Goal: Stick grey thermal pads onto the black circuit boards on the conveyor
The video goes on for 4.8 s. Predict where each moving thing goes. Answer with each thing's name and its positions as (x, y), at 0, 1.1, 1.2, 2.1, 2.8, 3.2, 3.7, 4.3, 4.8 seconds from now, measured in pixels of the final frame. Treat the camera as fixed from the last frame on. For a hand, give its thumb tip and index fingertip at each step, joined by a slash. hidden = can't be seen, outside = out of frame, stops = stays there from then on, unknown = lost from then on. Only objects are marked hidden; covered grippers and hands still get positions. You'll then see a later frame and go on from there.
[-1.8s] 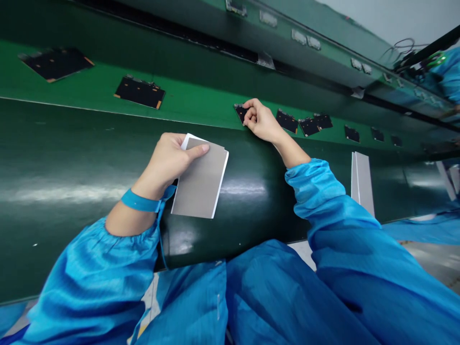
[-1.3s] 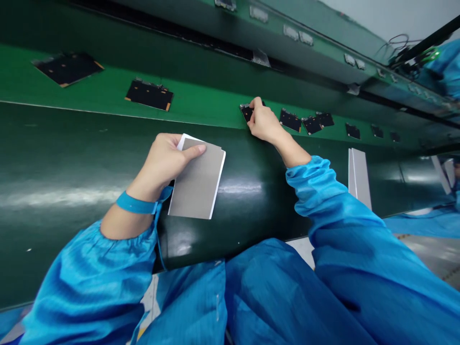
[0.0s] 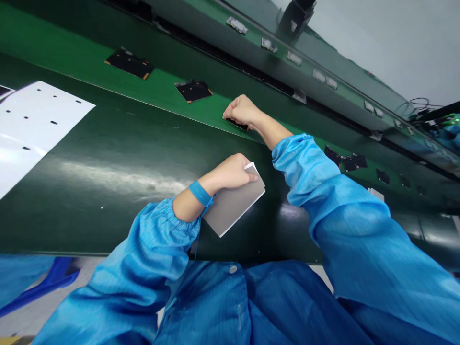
grey thermal pad sheet with white backing: (234, 201) (235, 178) (235, 177) (235, 181) (235, 183) (234, 185) (234, 185) (235, 194) (236, 195)
left hand: (256, 179)/(248, 182) (250, 152)/(241, 154) (250, 153)/(241, 155) (249, 156)/(239, 158) (250, 157)/(243, 161) (249, 159)/(243, 163) (250, 160)/(244, 164) (254, 168)/(247, 173) (255, 169)/(249, 174)
right hand: (223, 117)/(225, 114) (257, 153)/(258, 156) (258, 155)/(261, 158) (256, 155)/(260, 147) (243, 121)/(244, 112) (250, 124)/(246, 116) (255, 130)/(256, 114) (209, 105)/(218, 103) (219, 110)/(229, 105)

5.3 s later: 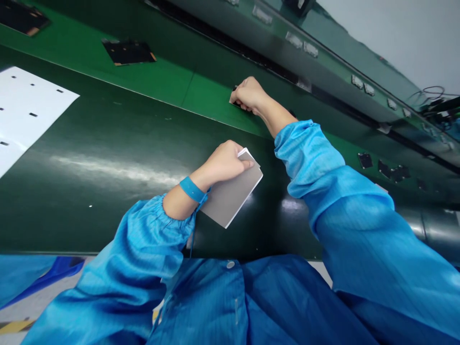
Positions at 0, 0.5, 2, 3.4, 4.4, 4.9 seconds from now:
grey thermal pad sheet with white backing: (231, 191) (231, 190) (235, 174) (235, 181) (233, 188) (233, 187)
small grey thermal pad: hidden hidden hidden (262, 113) (220, 91) (229, 93)
left hand: (253, 164)/(248, 169) (253, 164)/(246, 169) (248, 146)/(240, 148) (251, 154)/(242, 159) (255, 160)/(246, 166) (255, 160)/(246, 166)
right hand: (228, 103)/(237, 99) (239, 106)/(245, 104) (254, 148)/(251, 148) (258, 120)/(256, 116) (228, 112)/(226, 102) (233, 116)/(234, 104)

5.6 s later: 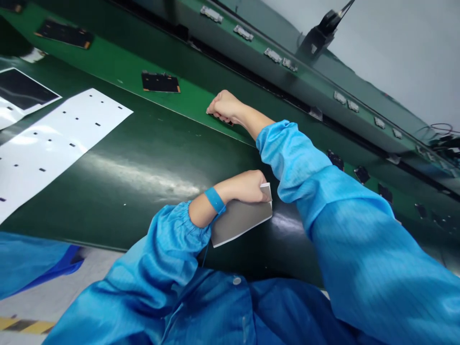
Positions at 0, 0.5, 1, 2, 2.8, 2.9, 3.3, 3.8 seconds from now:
grey thermal pad sheet with white backing: (242, 216) (242, 216) (243, 211) (253, 186) (250, 189) (251, 190) (249, 191) (245, 209)
left hand: (269, 201)/(258, 199) (268, 202)/(258, 199) (272, 192)/(262, 192) (267, 162)/(255, 159) (264, 165)/(254, 163) (265, 164)/(254, 163) (267, 168)/(258, 168) (272, 192)/(266, 190)
right hand: (206, 113)/(212, 113) (217, 117)/(221, 117) (230, 121)/(235, 117) (275, 165)/(271, 166) (271, 167)/(266, 164) (272, 168)/(263, 166) (268, 151)/(272, 148) (227, 126)/(224, 116)

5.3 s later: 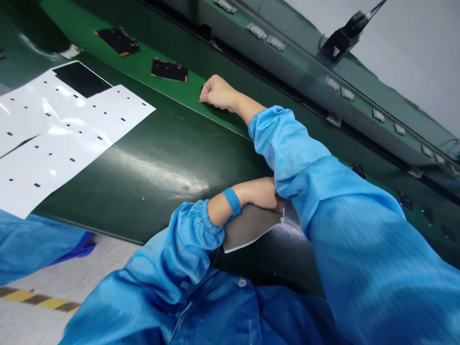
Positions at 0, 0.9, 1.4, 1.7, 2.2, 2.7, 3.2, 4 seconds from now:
grey thermal pad sheet with white backing: (252, 222) (253, 222) (254, 215) (265, 197) (266, 195) (265, 197) (266, 196) (269, 195)
small grey thermal pad: hidden hidden hidden hidden hidden (281, 164) (297, 149) (278, 115)
left hand: (282, 212)/(290, 203) (282, 212)/(277, 206) (284, 201)/(277, 198) (286, 176)/(276, 176) (282, 168)/(270, 174) (281, 171)/(270, 176) (280, 169)/(270, 177) (282, 149)/(272, 145)
right hand: (194, 101)/(203, 101) (210, 112)/(221, 111) unknown

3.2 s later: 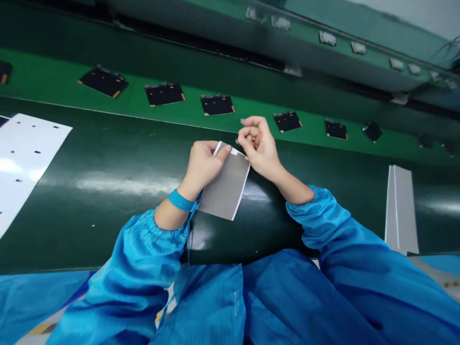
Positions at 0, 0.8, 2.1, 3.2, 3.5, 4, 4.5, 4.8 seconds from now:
grey thermal pad sheet with white backing: (225, 182) (226, 180) (228, 188) (225, 200) stops
small grey thermal pad: (242, 121) (197, 88) (190, 95) hidden hidden hidden hidden hidden
left hand: (231, 148)/(225, 160) (221, 127)/(212, 126) (221, 142)/(221, 144) (229, 154)/(231, 157) stops
right hand: (236, 136)/(241, 124) (196, 114)/(201, 94) (199, 114)/(193, 103) (166, 98)/(177, 93) (172, 102)/(180, 94) (188, 104)/(193, 97) (201, 107)/(203, 101) (205, 108)/(211, 99)

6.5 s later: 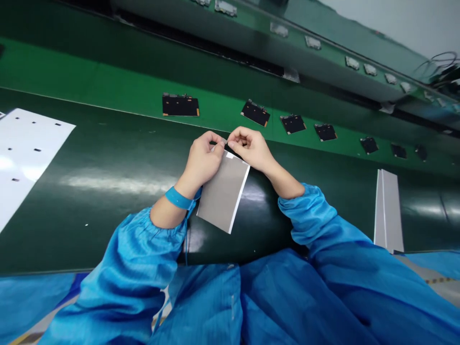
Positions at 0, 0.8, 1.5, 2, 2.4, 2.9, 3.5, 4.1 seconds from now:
grey thermal pad sheet with white backing: (223, 190) (222, 192) (221, 195) (223, 196) (223, 195) (224, 197) (227, 202) (231, 207)
left hand: (222, 145)/(222, 147) (228, 148)/(224, 151) (226, 153)/(230, 155) stops
right hand: (224, 145)/(230, 146) (226, 141)/(233, 137) (207, 120)/(206, 110) (212, 122)/(210, 113) (224, 126)/(217, 115) (221, 117)/(224, 99) (75, 87)/(74, 84) (101, 97)/(99, 94)

